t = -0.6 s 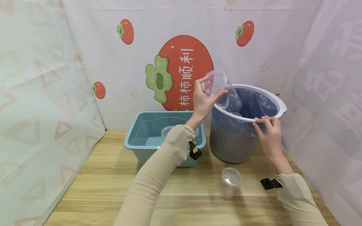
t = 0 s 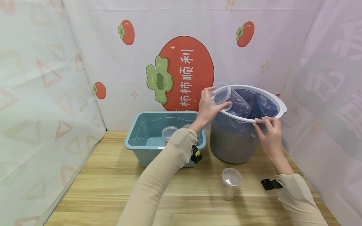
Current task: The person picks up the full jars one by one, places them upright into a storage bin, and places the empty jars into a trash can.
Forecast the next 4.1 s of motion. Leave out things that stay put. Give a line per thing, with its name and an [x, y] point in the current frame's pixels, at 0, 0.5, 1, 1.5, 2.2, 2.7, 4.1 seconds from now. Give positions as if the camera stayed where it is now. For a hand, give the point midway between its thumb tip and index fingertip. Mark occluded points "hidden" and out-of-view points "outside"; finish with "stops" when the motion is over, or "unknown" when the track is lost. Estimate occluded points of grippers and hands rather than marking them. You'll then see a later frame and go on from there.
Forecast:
empty clear plastic jar with lid: [231, 101] [235, 105] [245, 110] stops
left hand: [224, 95] [224, 102] [222, 121] [228, 151] [234, 177] [237, 180] [234, 180]

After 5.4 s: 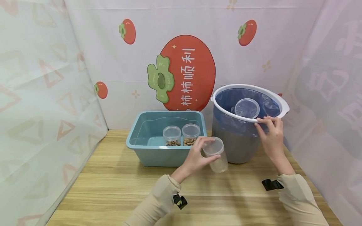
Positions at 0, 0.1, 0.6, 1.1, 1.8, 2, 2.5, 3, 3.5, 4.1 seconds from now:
empty clear plastic jar with lid: [216, 154] [215, 152] [212, 137] [212, 117] [214, 96] [217, 93] [223, 92] [225, 94] [227, 106] hidden
left hand: [218, 150] [217, 147] [213, 132] [213, 111] [214, 89] [218, 86] [224, 86] [226, 89] [226, 100] [214, 116]

